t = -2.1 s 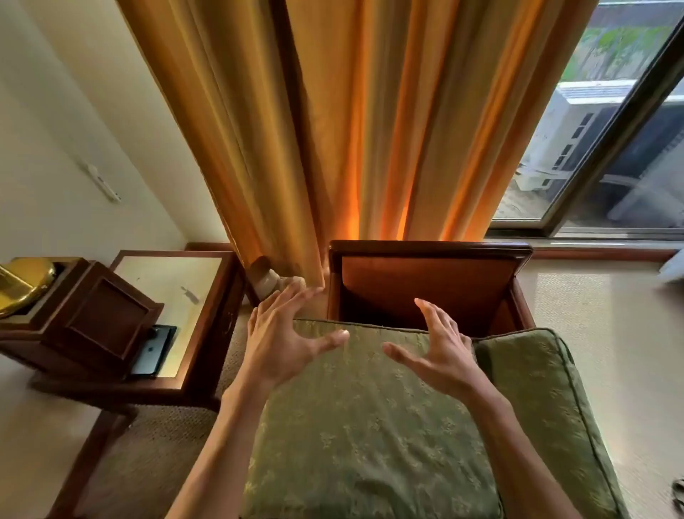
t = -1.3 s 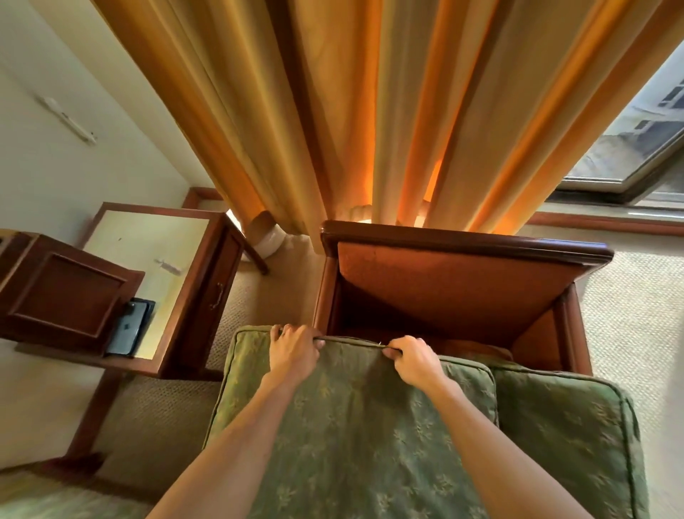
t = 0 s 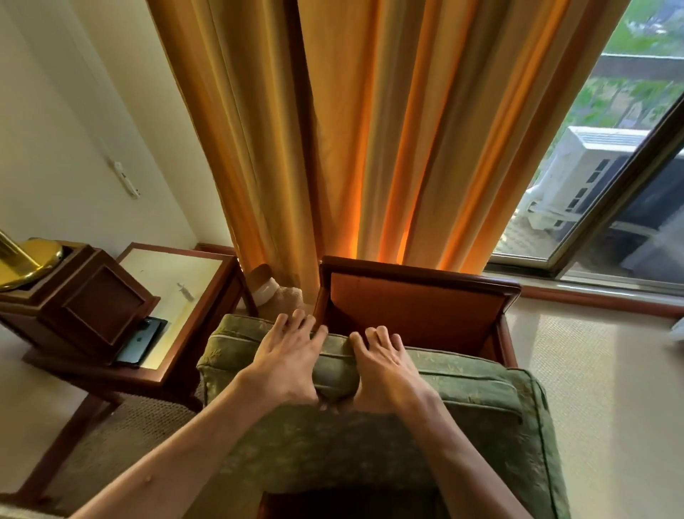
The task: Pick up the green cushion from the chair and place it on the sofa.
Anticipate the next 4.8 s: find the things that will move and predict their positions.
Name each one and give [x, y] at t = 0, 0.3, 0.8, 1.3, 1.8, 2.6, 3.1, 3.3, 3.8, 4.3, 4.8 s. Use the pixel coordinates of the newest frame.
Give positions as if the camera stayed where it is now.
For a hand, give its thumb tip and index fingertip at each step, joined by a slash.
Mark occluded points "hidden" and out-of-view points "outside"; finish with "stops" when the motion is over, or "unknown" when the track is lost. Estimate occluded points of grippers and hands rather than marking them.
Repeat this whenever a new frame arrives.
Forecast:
green patterned cushion: [358, 412] [356, 414] [317, 450] outside outside outside outside outside hidden hidden outside
left hand: [332, 398]/[331, 312] [321, 421]/[303, 323] [267, 487]/[237, 395] outside unknown
right hand: [334, 410]/[350, 333] [396, 429]/[403, 349] [357, 459]/[358, 382] outside outside outside outside unknown

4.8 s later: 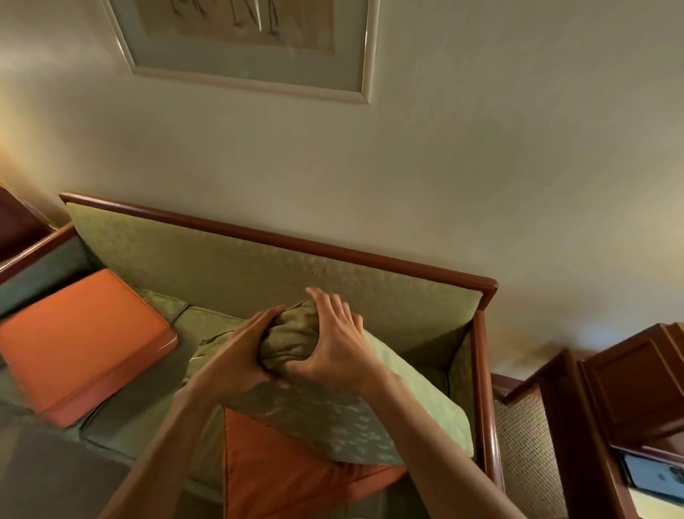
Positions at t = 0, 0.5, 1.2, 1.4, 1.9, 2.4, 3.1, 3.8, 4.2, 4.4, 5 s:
green patterned cushion: [326, 394] [293, 385] [260, 395] [264, 393] [241, 328] [238, 283] [252, 293] [245, 292] stops
left hand: [295, 391]/[290, 309] [234, 368]/[248, 286] [196, 390]/[190, 332] [188, 384]/[189, 337] [176, 303]/[179, 272] [186, 260]/[190, 232] [210, 262]/[215, 236] [205, 262]/[211, 236] [204, 261]/[207, 231] [205, 257]/[200, 231] [204, 445]/[259, 386]
right hand: [278, 366]/[306, 285] [321, 406]/[338, 333] [288, 394]/[308, 348] [284, 385]/[302, 346] [255, 314]/[274, 285] [248, 266]/[266, 243] [263, 275]/[281, 251] [253, 271]/[280, 249] [248, 270]/[278, 248] [237, 253]/[276, 241] [200, 493]/outside

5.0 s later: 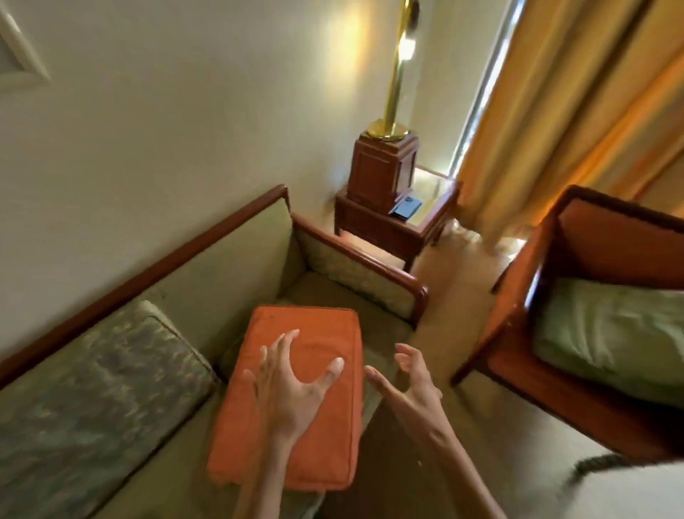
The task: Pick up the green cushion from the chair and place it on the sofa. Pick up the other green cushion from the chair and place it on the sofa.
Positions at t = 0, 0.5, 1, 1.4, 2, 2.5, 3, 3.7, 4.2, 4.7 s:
green patterned cushion: [615, 340] [615, 340] [615, 340] [615, 340] [615, 340] [647, 350] [633, 364] [664, 337] [645, 300] [386, 328]
left hand: [340, 360]/[298, 329] [591, 379]/[531, 316] [628, 264]/[587, 234] [638, 225]/[605, 208] [660, 229]/[644, 217] [609, 278]/[606, 267] [601, 296]/[593, 290] [637, 288]/[633, 272] [614, 289]/[589, 250] [384, 369]/[326, 325]
right hand: [371, 370]/[393, 342] [600, 388]/[616, 369] [657, 278]/[674, 283] [669, 241]/outside outside [643, 280]/[654, 273] [653, 291]/[652, 305] outside outside/[658, 247] [442, 316]/[384, 270]

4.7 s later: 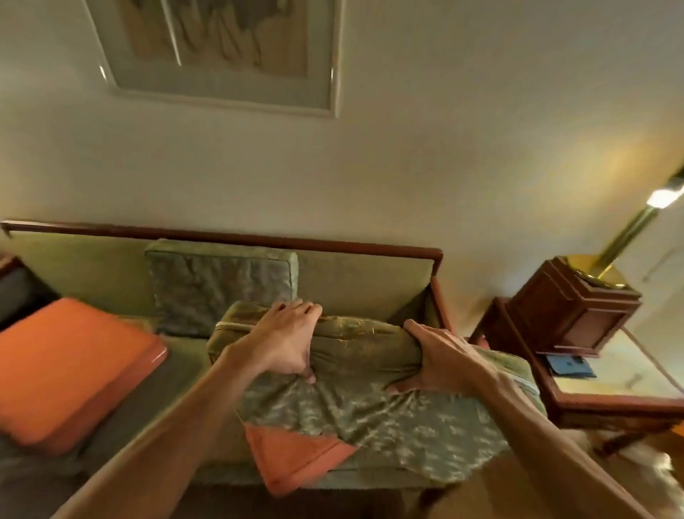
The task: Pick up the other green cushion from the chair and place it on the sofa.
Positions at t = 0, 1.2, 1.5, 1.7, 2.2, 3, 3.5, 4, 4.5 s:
green patterned cushion: [374, 387] [298, 359] [299, 365] [303, 364] [333, 344] [317, 326] [324, 327] [389, 324] [356, 350]
left hand: [319, 382]/[319, 319] [288, 354]/[260, 316] [289, 360]/[263, 318] [332, 367]/[319, 310] [401, 329]/[403, 261] [285, 313]/[247, 272] [406, 329]/[401, 275] [333, 308]/[324, 275] [259, 352]/[278, 306]
right hand: [386, 392]/[396, 331] [376, 360]/[380, 305] [376, 361]/[381, 312] [380, 365]/[388, 314] [396, 322]/[394, 285] [388, 322]/[382, 275] [398, 318]/[391, 293] [327, 316]/[328, 260] [377, 352]/[376, 303]

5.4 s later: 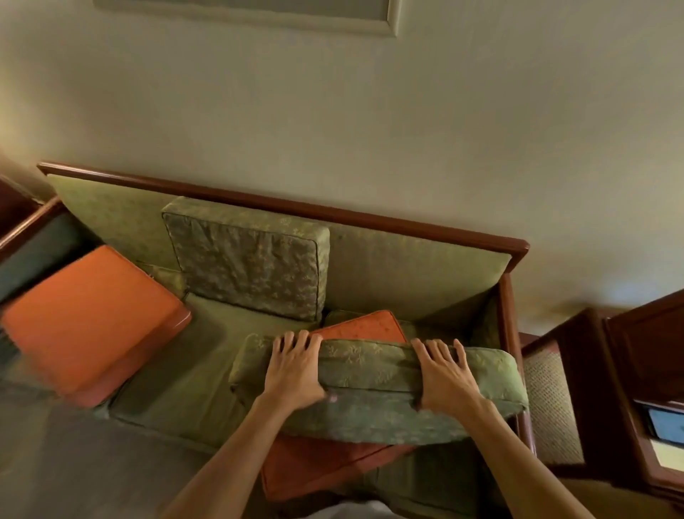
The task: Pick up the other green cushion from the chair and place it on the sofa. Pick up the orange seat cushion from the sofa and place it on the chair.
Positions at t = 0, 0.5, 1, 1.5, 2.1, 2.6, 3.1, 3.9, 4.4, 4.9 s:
green patterned cushion: [376, 387] [360, 378] [273, 308] [273, 280] [270, 276] [282, 282] stops
orange seat cushion: [337, 441] [337, 441] [337, 441] [337, 441] [337, 441] [337, 441] [360, 427] [361, 457] [359, 419] [350, 437]
left hand: [340, 399]/[321, 339] [312, 372]/[295, 330] [206, 284]/[204, 258] [233, 265]/[227, 227] [233, 267]/[220, 226] [292, 339]/[270, 331] [313, 360]/[290, 339] [294, 379]/[293, 378] [295, 390]/[292, 389] [311, 448]/[296, 394]
right hand: [411, 405]/[414, 336] [383, 383]/[383, 341] [266, 299]/[285, 261] [287, 262]/[295, 226] [260, 238]/[282, 221] [343, 319]/[351, 315] [347, 343]/[361, 318] [373, 355]/[373, 356] [420, 377]/[416, 368] [397, 437]/[402, 388]

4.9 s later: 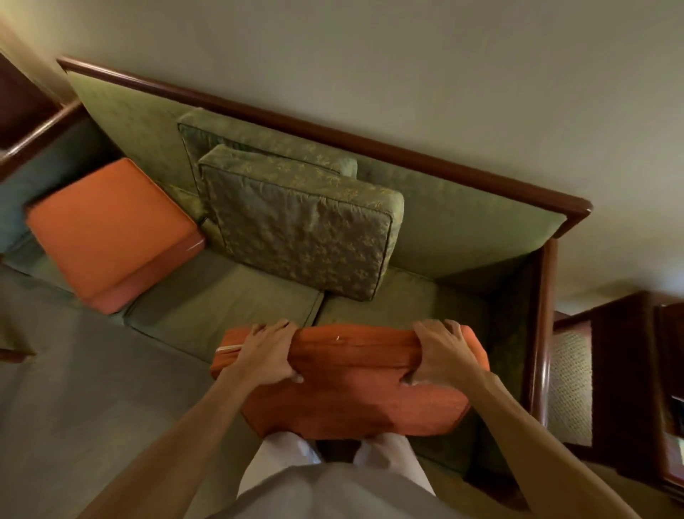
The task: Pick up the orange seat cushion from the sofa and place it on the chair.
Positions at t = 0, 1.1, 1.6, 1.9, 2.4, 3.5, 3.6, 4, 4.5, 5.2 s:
orange seat cushion: [351, 380] [384, 368] outside outside outside outside outside outside outside outside
left hand: [307, 382]/[298, 328] [343, 357]/[366, 309] outside outside unknown
right hand: [399, 386]/[413, 339] [400, 415]/[449, 379] outside unknown

